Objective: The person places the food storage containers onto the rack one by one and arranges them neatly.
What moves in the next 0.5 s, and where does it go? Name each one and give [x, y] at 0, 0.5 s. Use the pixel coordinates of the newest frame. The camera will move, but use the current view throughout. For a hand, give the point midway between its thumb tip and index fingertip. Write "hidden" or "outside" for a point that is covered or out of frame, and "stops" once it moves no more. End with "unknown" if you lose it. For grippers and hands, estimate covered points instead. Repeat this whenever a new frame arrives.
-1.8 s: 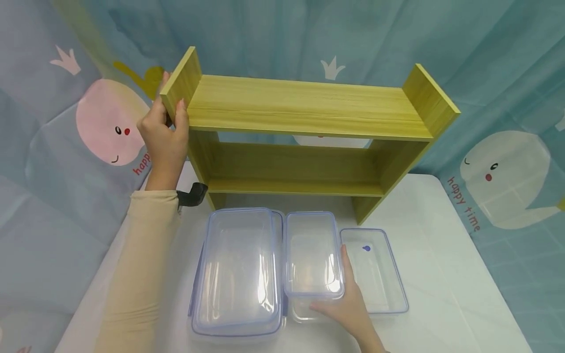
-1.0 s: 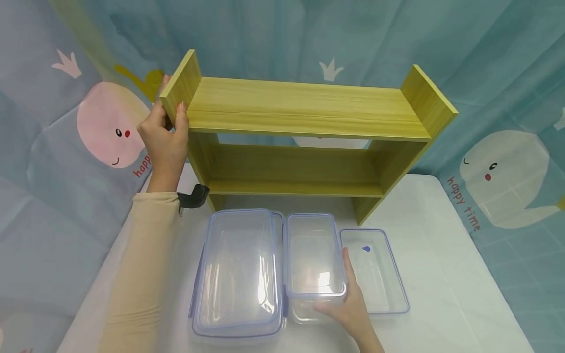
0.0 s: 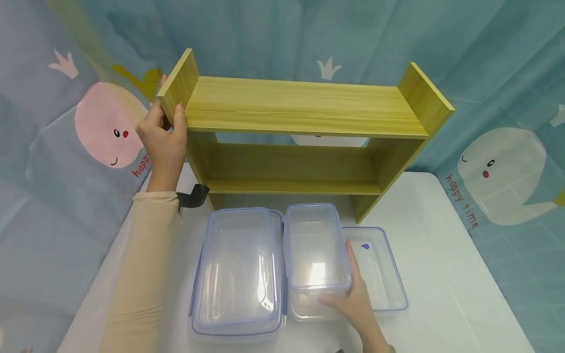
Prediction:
tall clear container with blue-trimmed lid: [318, 249] [323, 238]

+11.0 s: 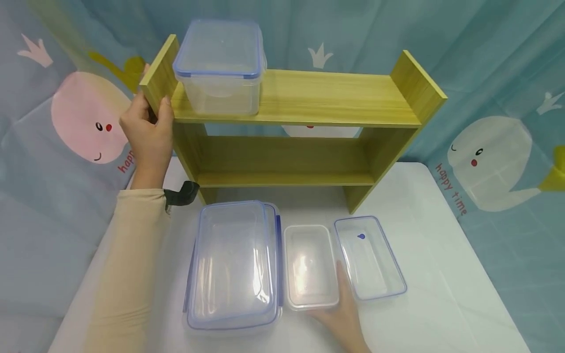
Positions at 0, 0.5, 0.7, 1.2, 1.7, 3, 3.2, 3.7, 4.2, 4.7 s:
clear container with white-rimmed lid: [311, 267] [311, 268] [312, 268] [312, 267] [308, 265] [310, 263] [308, 263] [308, 259] [312, 258] [314, 255]

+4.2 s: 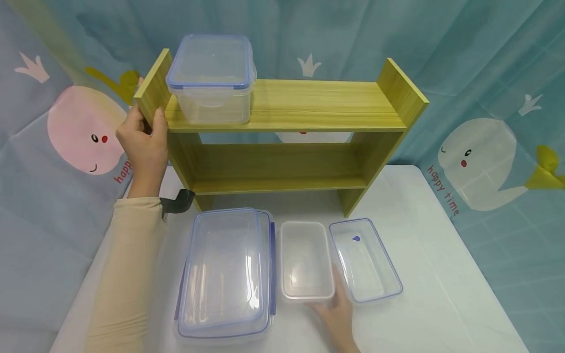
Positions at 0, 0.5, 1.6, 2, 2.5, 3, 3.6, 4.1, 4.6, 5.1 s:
clear container with white-rimmed lid: [307, 262] [309, 258] [321, 229] [327, 217] [332, 206] [335, 198] [336, 190] [333, 183] [335, 180] [334, 167]
right hand: [315, 286] [319, 284] [335, 259] [345, 249] [351, 240] [355, 233] [356, 227] [354, 221] [357, 218] [356, 206]

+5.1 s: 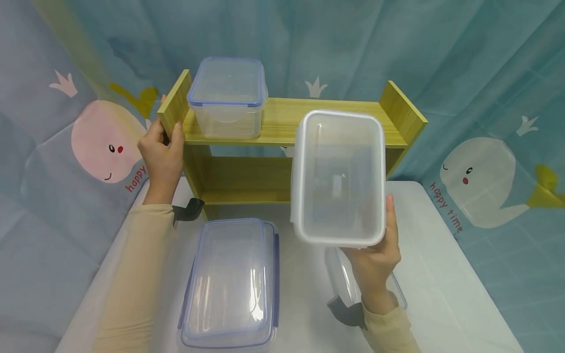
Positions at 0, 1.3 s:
clear container with white-rimmed lid: [339, 178] [332, 125]
right hand: [359, 215] [351, 162]

